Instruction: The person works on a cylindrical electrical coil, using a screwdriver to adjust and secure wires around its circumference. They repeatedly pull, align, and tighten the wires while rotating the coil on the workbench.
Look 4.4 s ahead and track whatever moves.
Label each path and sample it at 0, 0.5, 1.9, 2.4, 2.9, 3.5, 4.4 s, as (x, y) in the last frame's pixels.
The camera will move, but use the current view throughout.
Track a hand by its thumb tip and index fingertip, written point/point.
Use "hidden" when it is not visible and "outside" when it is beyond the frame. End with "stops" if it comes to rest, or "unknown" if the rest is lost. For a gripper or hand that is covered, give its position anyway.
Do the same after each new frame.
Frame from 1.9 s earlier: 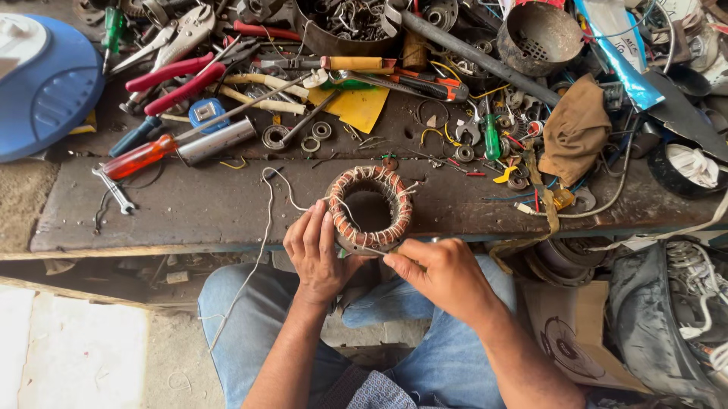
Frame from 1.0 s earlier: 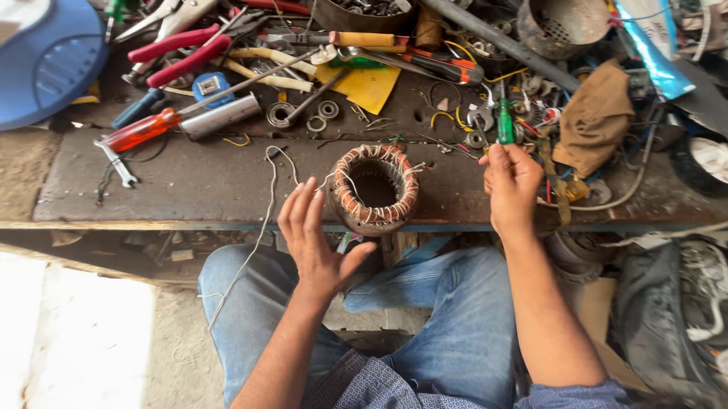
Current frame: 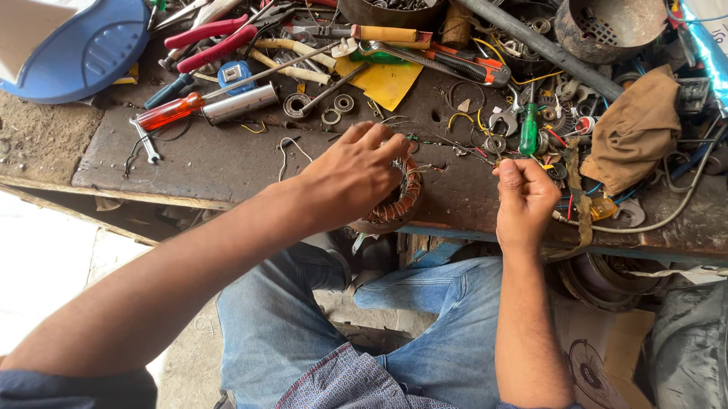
long white binding string: (283, 159) (268, 196) (270, 193) (274, 184) (277, 176) (271, 185) (258, 216)
left hand: (384, 187)/(385, 184) (357, 225)/(349, 219) (328, 213)/(311, 206) (334, 207)/(329, 199) (338, 204)/(331, 201) (337, 210)/(332, 204) (313, 246)/(301, 216)

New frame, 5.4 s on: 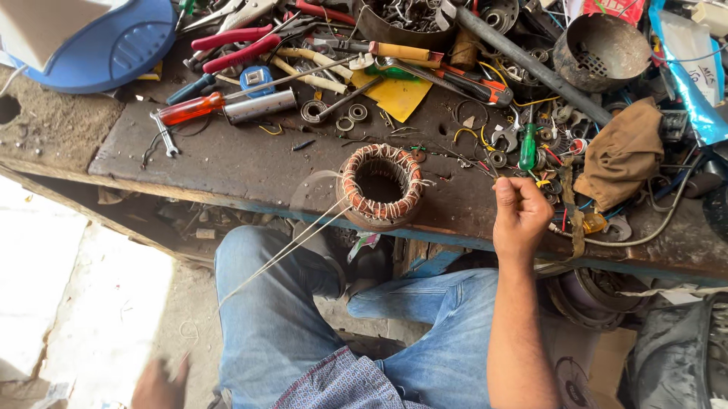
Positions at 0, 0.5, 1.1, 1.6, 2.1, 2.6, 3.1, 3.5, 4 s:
long white binding string: (290, 247) (288, 259) (319, 226) (262, 282) (334, 248) (343, 237) (338, 242) (341, 239) (335, 244)
left hand: (195, 342)/(166, 344) (169, 366)/(162, 352) (338, 223)/(333, 212) (384, 223)/(387, 197) (337, 202)/(336, 194) (339, 203)/(333, 200) (339, 209)/(331, 204) (330, 205)/(327, 203) (335, 201)/(331, 197)
right hand: (502, 179)/(498, 190) (497, 179)/(498, 188) (490, 177)/(492, 188) stops

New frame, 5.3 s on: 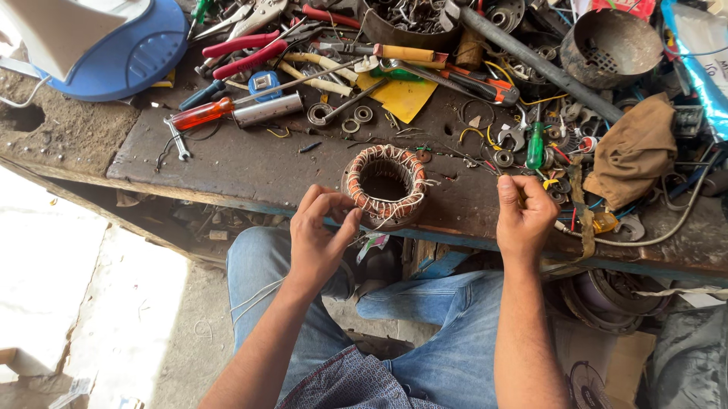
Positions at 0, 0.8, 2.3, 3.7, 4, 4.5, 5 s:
copper-wound cylindrical stator coil: (384, 186) (384, 186) (384, 186) (374, 200) (385, 172) (367, 183) (364, 193)
small yellow-handled screwdriver: hidden hidden (381, 308) (405, 288) (414, 283) (432, 262) (395, 247)
long white binding string: (364, 235) (373, 230) (376, 247) (467, 218) stops
left hand: (356, 212)/(349, 207) (372, 227)/(329, 183) (317, 208)/(308, 167) (380, 172)/(389, 156) (372, 146)/(378, 130) (374, 155)/(393, 153) (380, 138)/(377, 133)
right hand: (502, 177)/(504, 187) (503, 175)/(505, 186) (377, 332)/(353, 298) (392, 286)/(400, 257) (404, 284)/(408, 259) (420, 257)/(430, 240) (386, 249)/(391, 229)

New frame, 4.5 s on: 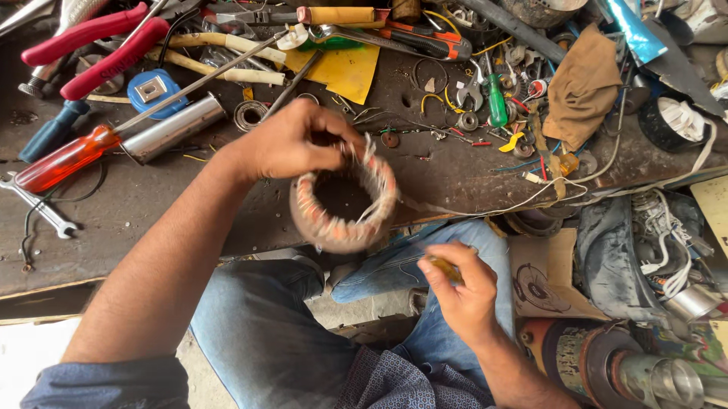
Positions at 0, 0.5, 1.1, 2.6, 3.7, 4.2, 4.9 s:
copper-wound cylindrical stator coil: (344, 199) (344, 213) stops
small yellow-handled screwdriver: (441, 266) (405, 270) (413, 260) (406, 258) (407, 259) (410, 262) (398, 264)
left hand: (341, 160)/(360, 149) (344, 136)/(331, 127) (357, 160)/(337, 145) (354, 170)/(333, 142) stops
right hand: (423, 262)/(433, 243) (392, 273)/(397, 252) (385, 261)/(384, 252) (384, 258)/(404, 241) (379, 263)/(390, 247) (386, 262)/(401, 248) (370, 260)/(397, 255)

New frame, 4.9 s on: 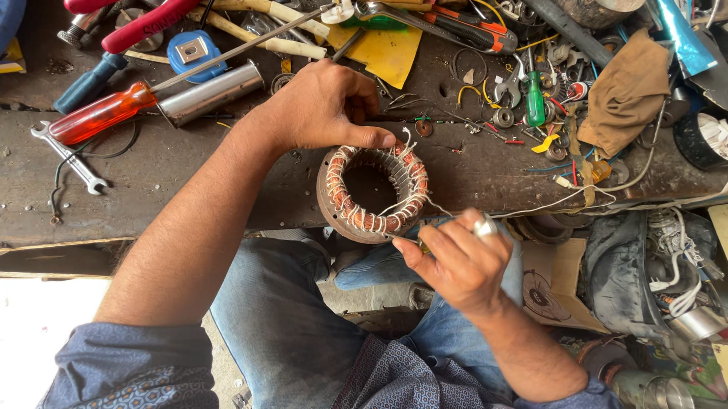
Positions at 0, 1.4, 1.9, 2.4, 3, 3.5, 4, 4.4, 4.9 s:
copper-wound cylindrical stator coil: (372, 190) (378, 184) (378, 184) (372, 190) (386, 210) (384, 206) (405, 203) (393, 192) (388, 190)
small yellow-handled screwdriver: (422, 244) hidden hidden hidden hidden hidden hidden hidden (417, 264)
left hand: (387, 147)/(364, 119) (332, 87)/(326, 110) (317, 77)/(310, 108) (328, 150)/(314, 149) (343, 193)/(336, 160) (344, 175)/(332, 162) (355, 179)/(341, 171) (349, 165)/(335, 156) (345, 159)/(328, 160)
right hand: (395, 237)/(422, 235) (518, 163)/(521, 171) (522, 151)/(518, 155) (504, 158)/(506, 169) (494, 162)/(498, 177) (488, 172)/(491, 180) (493, 185)/(494, 189) (460, 209)/(466, 206) (383, 243)/(392, 231)

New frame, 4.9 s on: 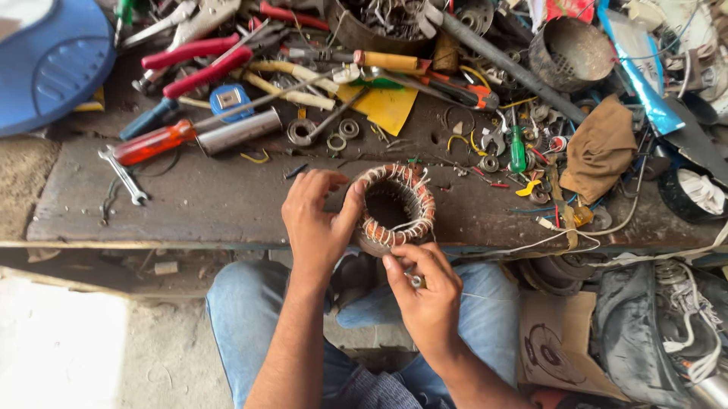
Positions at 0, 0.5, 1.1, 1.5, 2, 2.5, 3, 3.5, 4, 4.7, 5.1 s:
copper-wound cylindrical stator coil: (391, 209) (388, 207) (383, 210) (385, 208) (385, 206) (386, 207) (384, 206) (379, 214) (378, 207) stops
small yellow-handled screwdriver: (416, 281) (408, 264) (454, 262) (418, 322) (393, 317) (392, 310) (397, 321) (388, 307) (417, 323) (385, 255) (381, 251)
left hand: (358, 185)/(345, 185) (352, 184)/(343, 189) (363, 195)/(346, 190) (372, 174)/(331, 167) (368, 175)/(344, 169) (354, 197)/(337, 165) (354, 203)/(338, 168) (354, 203)/(337, 168) (349, 203)/(331, 167) (351, 210)/(334, 171) (353, 210)/(336, 172)
right hand: (387, 260)/(396, 249) (386, 243)/(394, 243) (429, 253)/(433, 249) (405, 327)/(406, 323) (373, 310)/(374, 314) (375, 313)/(375, 300) (388, 327)/(394, 313) (378, 307)/(381, 284) (408, 324)/(417, 305) (394, 269)/(393, 262) (392, 265)/(393, 261)

